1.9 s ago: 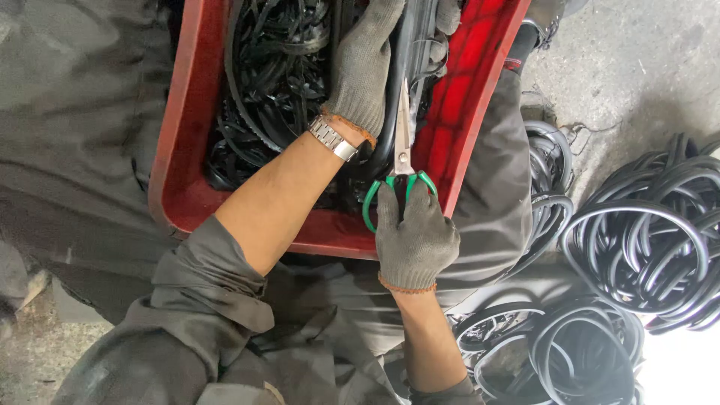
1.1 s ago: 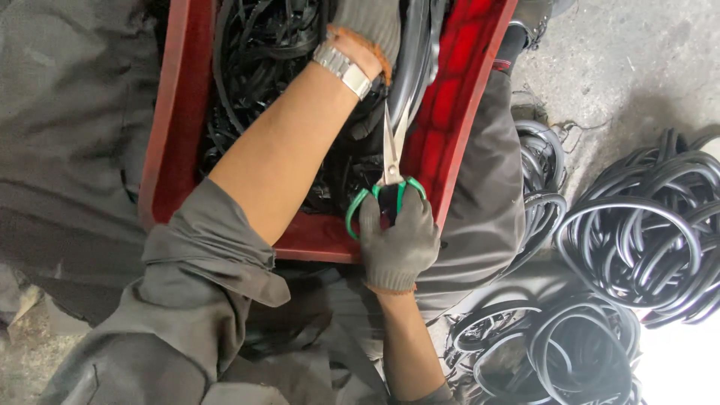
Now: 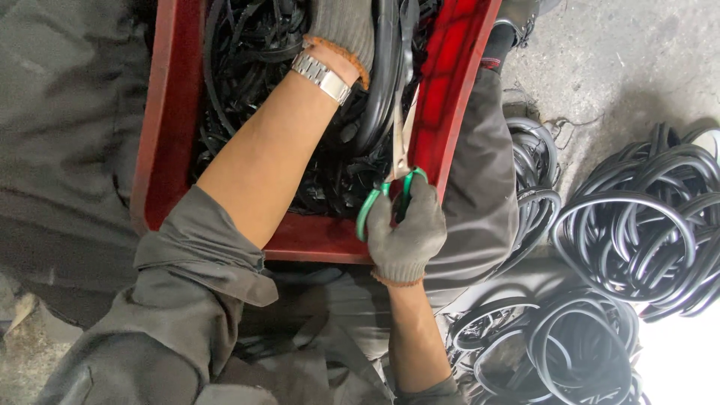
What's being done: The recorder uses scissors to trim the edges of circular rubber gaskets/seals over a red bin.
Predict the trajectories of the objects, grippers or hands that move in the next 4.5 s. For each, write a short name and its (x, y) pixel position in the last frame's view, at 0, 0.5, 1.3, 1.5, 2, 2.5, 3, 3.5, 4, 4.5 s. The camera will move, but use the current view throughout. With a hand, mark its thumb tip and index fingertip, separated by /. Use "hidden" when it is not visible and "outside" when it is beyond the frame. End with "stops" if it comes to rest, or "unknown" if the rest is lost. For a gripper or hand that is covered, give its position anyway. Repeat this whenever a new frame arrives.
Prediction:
green-handled scissors: (399, 166) (387, 161) (417, 161) (457, 170) (383, 191) (386, 175) (414, 196) (377, 216) (410, 204) (361, 203)
black rubber ring gasket: (386, 45) (389, 47) (390, 64) (395, 65) (390, 72) (390, 69) (397, 65) (376, 61) (377, 62) (365, 69)
left hand: (298, 88)/(323, 98) outside/(400, 9) outside/(416, 8) (373, 2)/(417, 24) (371, 16)/(417, 22) (371, 16)/(410, 26) (396, 17)/(413, 8) (359, 18)/outside (364, 18)/outside (352, 13)/outside
right hand: (383, 193)/(413, 172) (368, 185)/(404, 172) (404, 187)/(420, 176) (446, 191)/(447, 175) (364, 217)/(394, 204) (368, 198)/(396, 193) (403, 227)/(401, 206) (378, 245)/(358, 235) (410, 231)/(375, 225) (357, 230)/(370, 207)

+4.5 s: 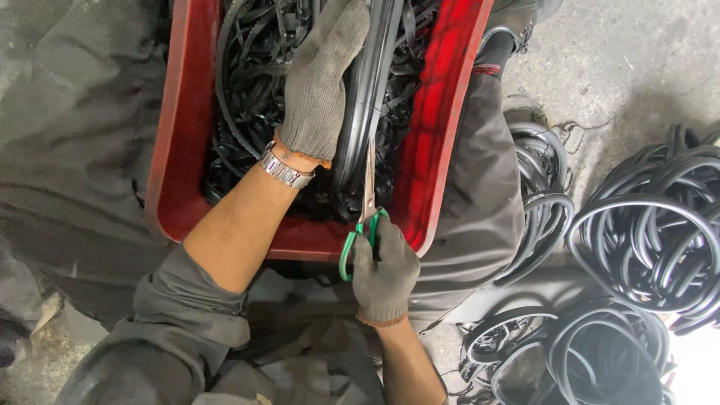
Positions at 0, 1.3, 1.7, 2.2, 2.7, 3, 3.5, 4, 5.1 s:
green-handled scissors: (369, 207) (357, 204) (356, 166) (362, 105) (404, 115) (392, 164) (411, 180) (354, 200) (392, 112)
black rubber ring gasket: (368, 79) (347, 82) (337, 74) (331, 73) (379, 85) (395, 74) (419, 56) (355, 60) (370, 75)
left hand: (353, 27)/outside (331, 97)/(337, 49) (318, 91)/(324, 53) (317, 93)/(320, 55) (322, 122)/(355, 98) outside (443, 4)/outside (344, 43)/outside (367, 80)/(360, 33)
right hand: (365, 234)/(377, 211) (349, 234)/(366, 214) (351, 193)/(356, 181) (359, 134)/(368, 127) (408, 124)/(396, 129) (395, 181)/(378, 179) (407, 210)/(396, 199) (350, 232)/(359, 213) (386, 138)/(397, 131)

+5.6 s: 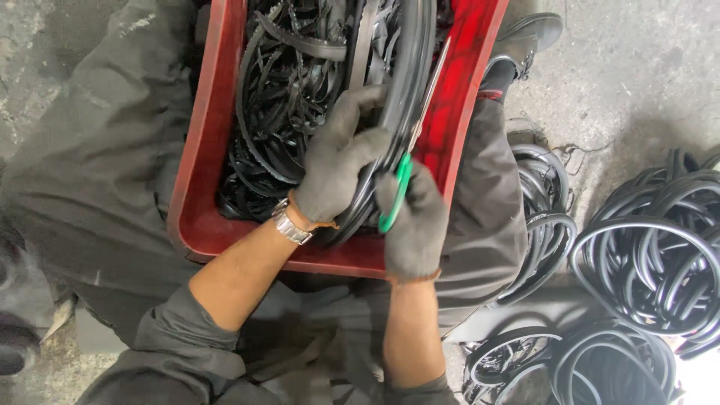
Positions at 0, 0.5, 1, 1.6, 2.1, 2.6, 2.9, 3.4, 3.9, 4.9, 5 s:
green-handled scissors: (413, 141) (426, 188) (397, 198) (364, 218) (388, 188) (412, 139) (396, 174) (426, 204) (387, 211) (413, 155) (417, 141)
black rubber ring gasket: (399, 101) (456, 100) (382, 76) (361, 87) (383, 93) (404, 96) (383, 98) (479, 80) (395, 84) (402, 92) (402, 90)
left hand: (387, 125)/(387, 88) outside/(478, 39) (381, 77)/(370, 23) (355, 76)/(352, 30) (377, 96)/(371, 49) (397, 120)/(397, 73) (400, 37)/(397, 27) (489, 45)/(511, 31) (396, 70)/(398, 34) (405, 93)/(401, 62) (402, 93)/(403, 65)
right hand: (382, 177)/(387, 162) (375, 215)/(388, 203) (379, 227)/(394, 211) (362, 251)/(369, 229) (379, 217)/(384, 209) (412, 160)/(414, 153) (394, 202)/(390, 194) (424, 216)/(415, 206) (383, 239)/(390, 223) (404, 184)/(411, 176) (408, 168)/(416, 160)

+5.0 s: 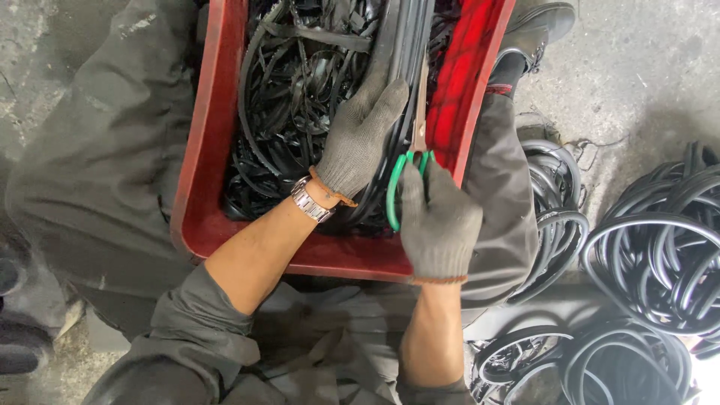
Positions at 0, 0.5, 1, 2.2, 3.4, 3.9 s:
green-handled scissors: (419, 137) (418, 115) (401, 184) (388, 218) (432, 128) (404, 197)
black rubber ring gasket: (403, 84) (394, 87) (395, 117) (405, 98) (420, 99) (411, 108)
left hand: (402, 87)/(403, 58) (398, 98)/(401, 62) (415, 54)/(413, 46) (407, 73)/(404, 32) (407, 139)/(414, 102) (423, 66)/(422, 54)
right hand: (409, 166)/(418, 158) (417, 145)/(423, 137) (403, 212)/(405, 198) (381, 245)/(394, 227) (431, 146)/(434, 140) (404, 224)/(396, 216)

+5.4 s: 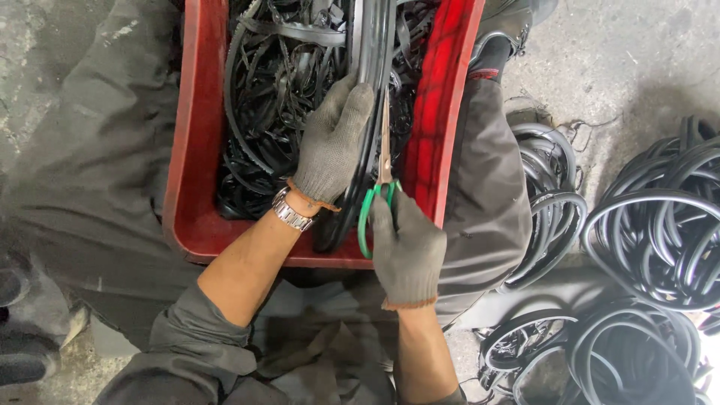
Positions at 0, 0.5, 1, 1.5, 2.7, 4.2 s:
green-handled scissors: (385, 169) (399, 70) (391, 154) (411, 182) (393, 179) (430, 180)
black rubber ring gasket: (369, 101) (368, 103) (338, 74) (413, 63) (387, 75) (428, 107)
left hand: (366, 92)/(368, 72) (364, 98)/(377, 74) outside (416, 44)/(414, 59) (382, 83)/(381, 50) outside
right hand: (380, 198)/(382, 194) (406, 90)/(393, 113) (395, 171)/(380, 182) (409, 202)/(395, 201) (388, 207)/(394, 208) (429, 200)/(425, 189)

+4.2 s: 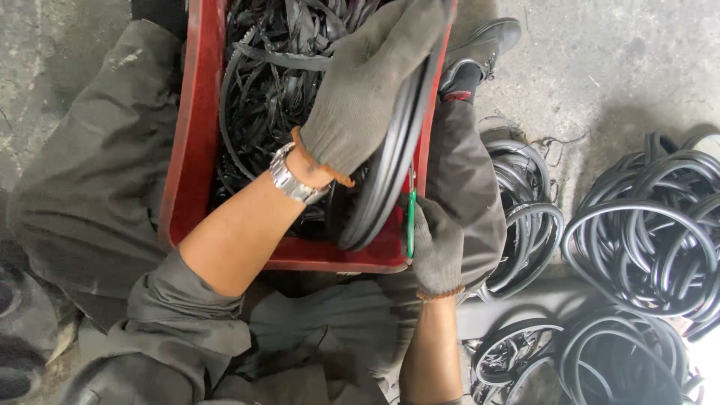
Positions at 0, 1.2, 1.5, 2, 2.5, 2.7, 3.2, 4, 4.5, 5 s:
green-handled scissors: (412, 187) (364, 204) (384, 174) (381, 152) (374, 173) (370, 183) (370, 183) (370, 183) (373, 160) (371, 178)
black rubber ring gasket: (403, 118) (356, 89) (376, 88) (324, 84) (284, 191) (220, 221) (406, 77) (384, 116) (245, 232) (330, 157)
left hand: (432, 13)/(451, 6) (351, 71)/(352, 41) (380, 99)/(373, 72) (283, 75)/(275, 45) (239, 253)/(220, 100) (46, 327)/(87, 204) (253, 83)/(214, 70) outside/(130, 198) (226, 187)/(287, 197) (304, 42)/(384, 40)
right hand: (414, 207)/(410, 198) (359, 230)/(370, 213) (380, 198)/(386, 191) (372, 181)/(386, 176) (343, 142)/(369, 140) (334, 152)/(325, 141) (449, 165)/(450, 146) (525, 153)/(483, 191) (374, 173)/(387, 177) (357, 207)/(383, 206)

